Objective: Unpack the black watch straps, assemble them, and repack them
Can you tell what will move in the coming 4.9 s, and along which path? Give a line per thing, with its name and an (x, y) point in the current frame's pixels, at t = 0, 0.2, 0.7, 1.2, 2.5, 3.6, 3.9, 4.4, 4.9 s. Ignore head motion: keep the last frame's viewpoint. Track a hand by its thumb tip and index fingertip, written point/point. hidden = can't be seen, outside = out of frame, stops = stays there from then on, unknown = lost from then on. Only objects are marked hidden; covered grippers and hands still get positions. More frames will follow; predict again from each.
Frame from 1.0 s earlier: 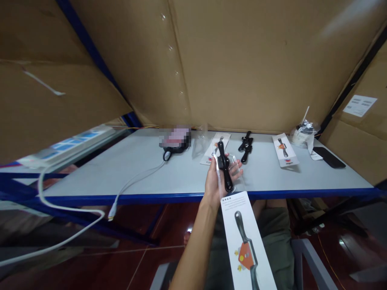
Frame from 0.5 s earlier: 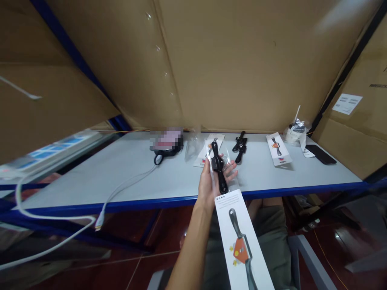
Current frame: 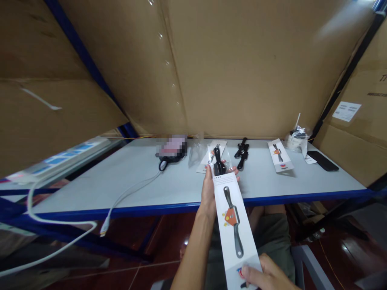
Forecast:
white printed backing card: (235, 226) (232, 210) (227, 186) (225, 180) (275, 170) (269, 155) stops
clear plastic blister tray: (223, 165) (221, 157) hidden hidden hidden hidden hidden hidden hidden
black strap-shaped piece: (219, 164) (218, 156) hidden hidden hidden hidden hidden hidden hidden
clear plastic blister tray: (196, 151) (196, 151) (196, 151) (196, 151) (196, 151) (195, 147) (194, 147) (230, 169) (222, 175)
left hand: (211, 164)/(227, 162) (211, 165)/(228, 161) (214, 166)/(232, 167) (214, 165)/(231, 167) (242, 171)/(242, 185) (203, 144)/(200, 144) (198, 134)/(195, 140) (228, 161)/(223, 169) (222, 161)/(216, 154)
right hand: (239, 268)/(241, 285) (235, 239)/(241, 267) (230, 220)/(230, 229) (228, 212)/(231, 220) (273, 180)/(273, 188) (271, 174)/(274, 186) (269, 175)/(273, 187) (240, 195)/(236, 187) (238, 175)/(236, 179)

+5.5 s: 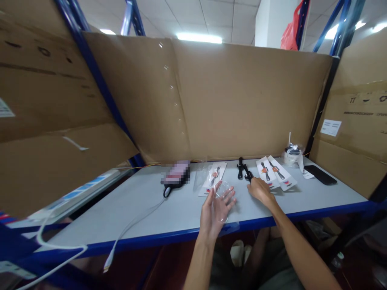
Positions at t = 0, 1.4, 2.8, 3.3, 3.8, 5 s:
white printed backing card: (214, 176) (214, 176) (214, 176) (213, 180) hidden (314, 191)
black strap-shaped piece: (249, 176) (223, 194) stops
left hand: (215, 185)/(222, 180) (218, 188)/(228, 184) stops
right hand: (250, 185)/(252, 186) (242, 186)/(235, 187) (214, 175)/(219, 173) (210, 174)/(214, 173) unknown

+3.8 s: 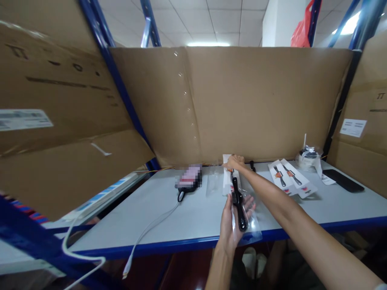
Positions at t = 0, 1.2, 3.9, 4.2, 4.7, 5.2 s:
white printed backing card: hidden (341, 200) hidden outside (344, 225) (343, 215)

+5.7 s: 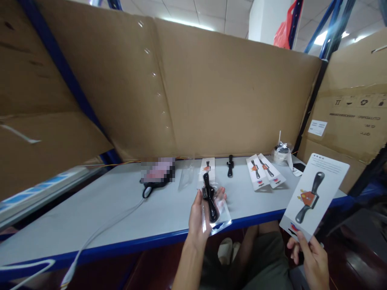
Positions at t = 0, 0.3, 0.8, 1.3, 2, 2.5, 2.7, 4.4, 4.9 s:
white printed backing card: (311, 197) (312, 200) (304, 213) (303, 211) (308, 211) (311, 216) (309, 219) hidden hidden
clear plastic blister tray: (216, 208) (216, 208) (216, 208) (216, 208) (215, 208) (215, 208) (215, 209) (214, 200) (215, 200)
right hand: (297, 232)/(292, 242) (296, 233)/(286, 242) (285, 243)/(279, 258) (284, 241)/(277, 244) (286, 236)/(280, 248) (286, 239)/(283, 259) (284, 241)/(280, 259) unknown

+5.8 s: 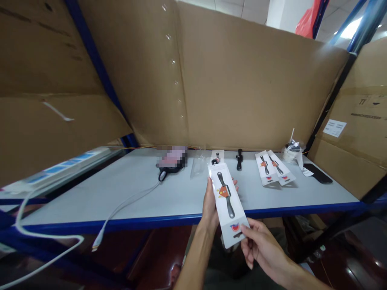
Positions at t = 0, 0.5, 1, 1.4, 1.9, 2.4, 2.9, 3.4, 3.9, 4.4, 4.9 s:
white printed backing card: (227, 199) (226, 192) (228, 187) (243, 187) (351, 157) (364, 155) (260, 166) (258, 170) (263, 168) stops
clear plastic blister tray: (198, 163) (198, 163) (198, 163) (198, 163) (198, 163) (198, 163) (198, 163) (198, 163) (198, 163) (207, 169) (219, 195)
right hand: (240, 224)/(237, 232) (236, 225)/(235, 230) (232, 217)/(228, 220) (241, 205)/(233, 219) (324, 180)/(312, 183) (331, 179)/(317, 182) (261, 171)/(261, 180) (268, 171)/(272, 177) (238, 171)/(239, 177) (207, 166)/(208, 170) (227, 198)/(233, 208)

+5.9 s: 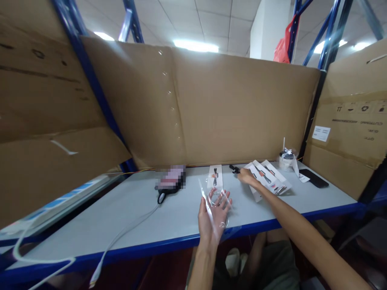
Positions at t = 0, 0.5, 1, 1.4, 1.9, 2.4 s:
white printed backing card: (215, 176) (215, 176) (215, 176) (215, 176) (226, 184) (240, 201)
clear plastic blister tray: (218, 208) (220, 210) (216, 216) (217, 212) (211, 213) (215, 211)
black strap-shaped piece: (236, 171) (220, 188) (214, 201) (209, 206) (206, 207) (209, 205)
left hand: (206, 196)/(214, 190) (207, 195)/(216, 190) (206, 197)/(220, 192) (198, 202)/(210, 190) (193, 206)/(204, 193) (195, 203)/(207, 192)
right hand: (240, 177)/(239, 179) (235, 200)/(230, 196) (225, 220)/(220, 212) (230, 194)/(225, 195) (240, 207)/(231, 209) (260, 235)/(246, 217)

